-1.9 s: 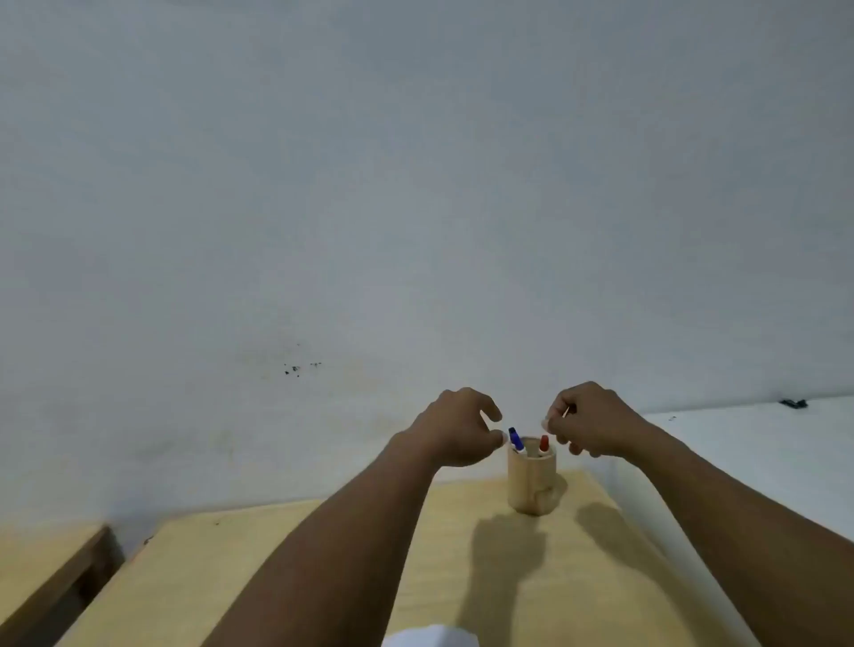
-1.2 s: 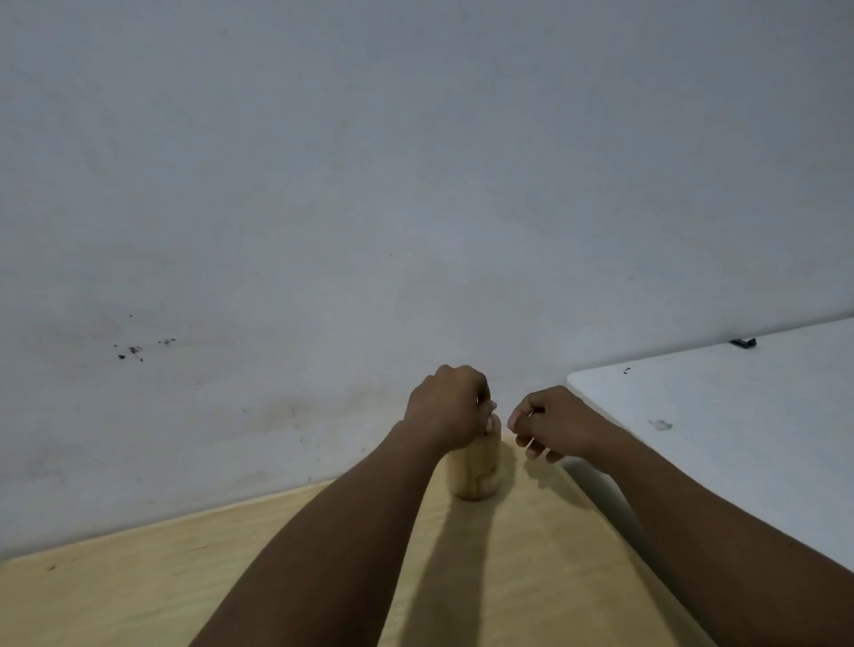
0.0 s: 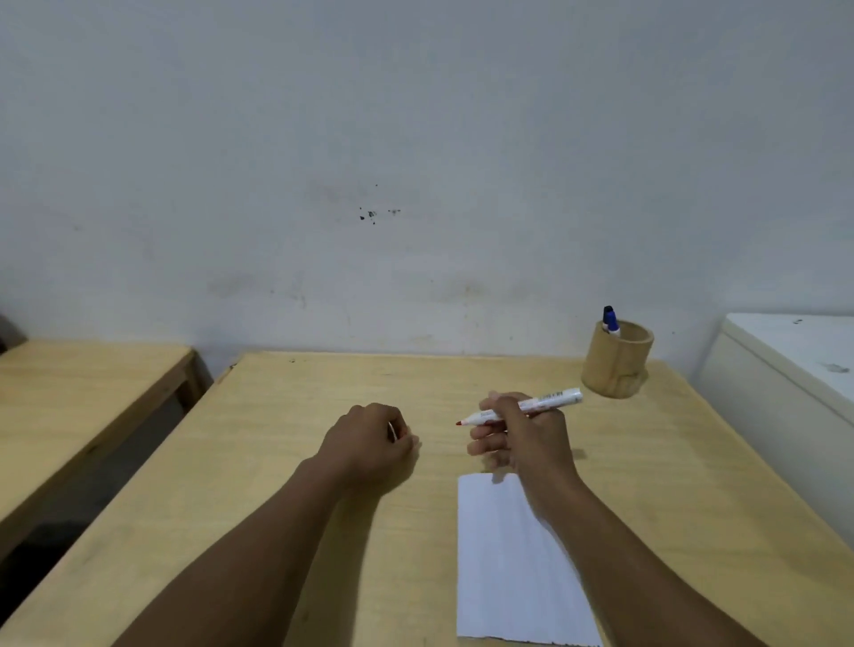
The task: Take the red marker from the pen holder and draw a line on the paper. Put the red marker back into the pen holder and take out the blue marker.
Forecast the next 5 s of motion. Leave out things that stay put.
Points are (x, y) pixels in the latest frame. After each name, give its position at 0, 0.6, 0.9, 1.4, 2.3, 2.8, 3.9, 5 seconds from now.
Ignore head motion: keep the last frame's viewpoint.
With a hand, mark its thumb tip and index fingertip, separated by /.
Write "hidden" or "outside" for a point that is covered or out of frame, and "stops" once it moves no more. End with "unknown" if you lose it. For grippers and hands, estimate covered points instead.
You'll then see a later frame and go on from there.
red marker: (520, 408) (523, 454) (513, 458) (542, 438) (604, 325) (619, 312) hidden (547, 298)
red marker cap: hidden hidden hidden hidden (541, 320) (583, 292) hidden (537, 275)
left hand: (413, 438)/(403, 448) (474, 523)/(433, 414) (473, 523)/(433, 418) (463, 488)/(425, 414) (544, 306)/(547, 324) (589, 273)/(586, 293) (632, 323)/(627, 317) (540, 259)/(535, 265)
right hand: (490, 403)/(482, 410) (472, 456)/(484, 472) (458, 466)/(476, 474) (494, 423)/(493, 449) (577, 316)/(572, 320) (670, 296)/(644, 333) (673, 332)/(667, 342) (558, 291)/(527, 325)

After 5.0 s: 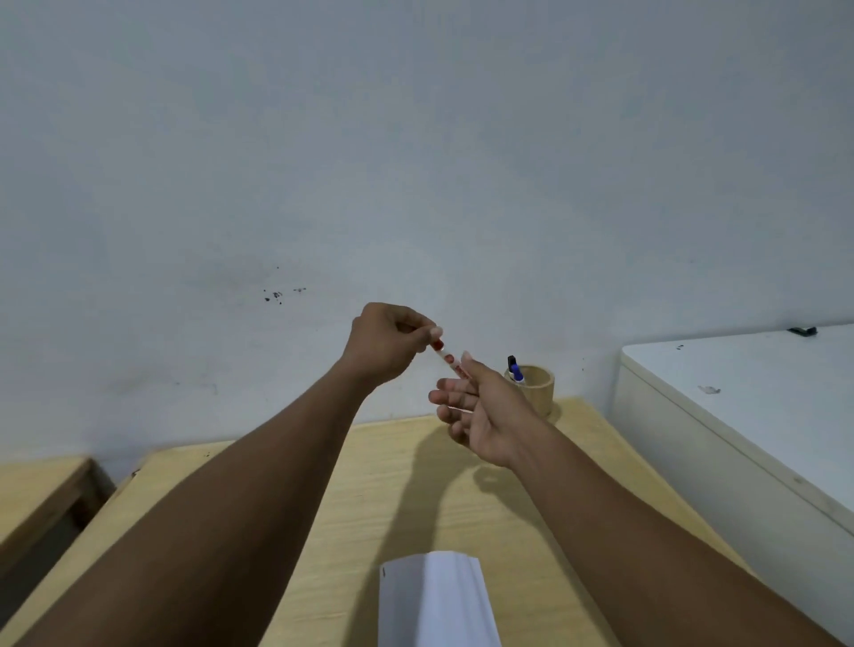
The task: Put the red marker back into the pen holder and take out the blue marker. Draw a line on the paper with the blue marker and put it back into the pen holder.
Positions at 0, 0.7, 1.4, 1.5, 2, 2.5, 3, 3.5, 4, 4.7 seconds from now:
red marker: (451, 362) (528, 350) (523, 375) stops
blue marker: (519, 379) (519, 379) (524, 377) (524, 379) (508, 350) (454, 362) (445, 514) (440, 537) (440, 536) (511, 398)
red marker cap: (436, 343) (516, 332) (523, 370) stops
blue marker cap: (516, 372) (516, 372) (522, 374) (521, 376) (491, 321) (352, 366) (344, 539) (348, 547) (349, 543) (436, 405)
left hand: (435, 328)/(433, 333) (519, 319)/(515, 317) (518, 370)/(522, 363) (517, 372)/(522, 368) (491, 325)/(483, 330) (340, 361)/(349, 376) (340, 550)/(347, 555) (387, 607)/(361, 535) (386, 599)/(360, 537) (432, 398)/(434, 411)
right hand: (457, 357)/(436, 391) (544, 369)/(535, 376) (546, 390)/(538, 396) (546, 391)/(538, 396) (516, 346)/(492, 381) (438, 351)/(436, 359) (414, 521)/(409, 534) (406, 552)/(406, 559) (404, 552)/(404, 563) (476, 391)/(471, 398)

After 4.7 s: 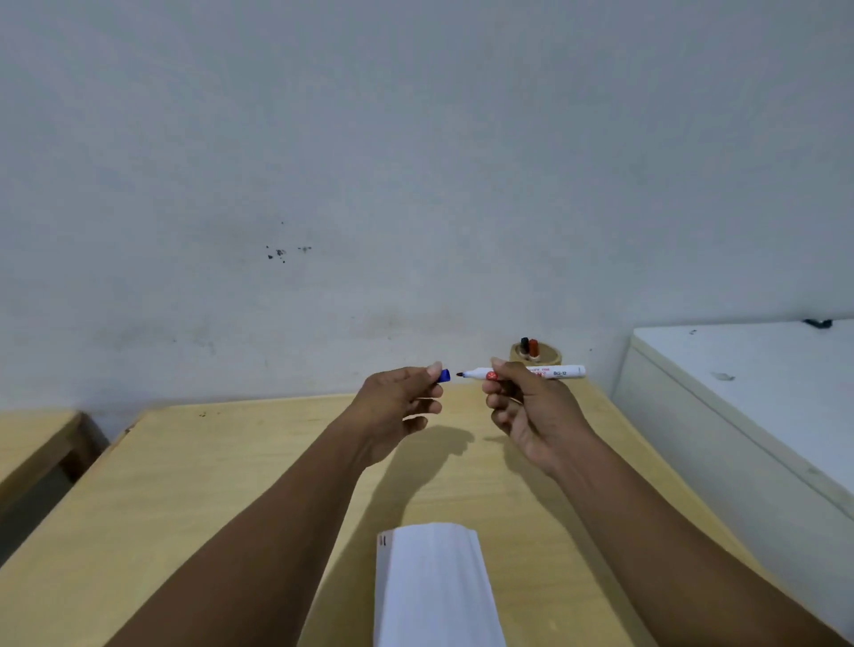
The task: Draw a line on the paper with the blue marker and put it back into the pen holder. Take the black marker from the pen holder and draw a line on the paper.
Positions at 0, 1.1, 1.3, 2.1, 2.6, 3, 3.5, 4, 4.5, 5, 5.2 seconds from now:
blue marker: (522, 374) (524, 333) (522, 345) stops
black marker: (526, 350) (526, 350) (518, 347) (478, 336) (432, 402) (449, 407) (454, 482) (442, 492) (454, 483) (510, 372) (524, 358)
blue marker cap: (443, 376) (516, 313) (520, 338) stops
black marker cap: (526, 344) (526, 344) (516, 338) (464, 308) (384, 405) (365, 434) (358, 520) (357, 525) (360, 520) (413, 376) (452, 360)
left hand: (442, 369)/(443, 382) (530, 312)/(523, 309) (539, 343)/(529, 325) (461, 286)/(463, 293) (374, 403)/(370, 412) (357, 431)/(351, 451) (362, 538)/(364, 534) (387, 569)/(368, 523) (383, 547)/(370, 525) (409, 370)/(418, 379) (450, 355)/(456, 365)
right hand: (488, 364)/(482, 371) (578, 340)/(576, 367) (561, 338)/(559, 362) (487, 322)/(447, 356) (404, 390)/(405, 412) (423, 404)/(419, 411) (405, 498)/(418, 509) (392, 517)/(408, 524) (405, 499)/(414, 508) (483, 369)/(475, 374) (495, 351)/(493, 356)

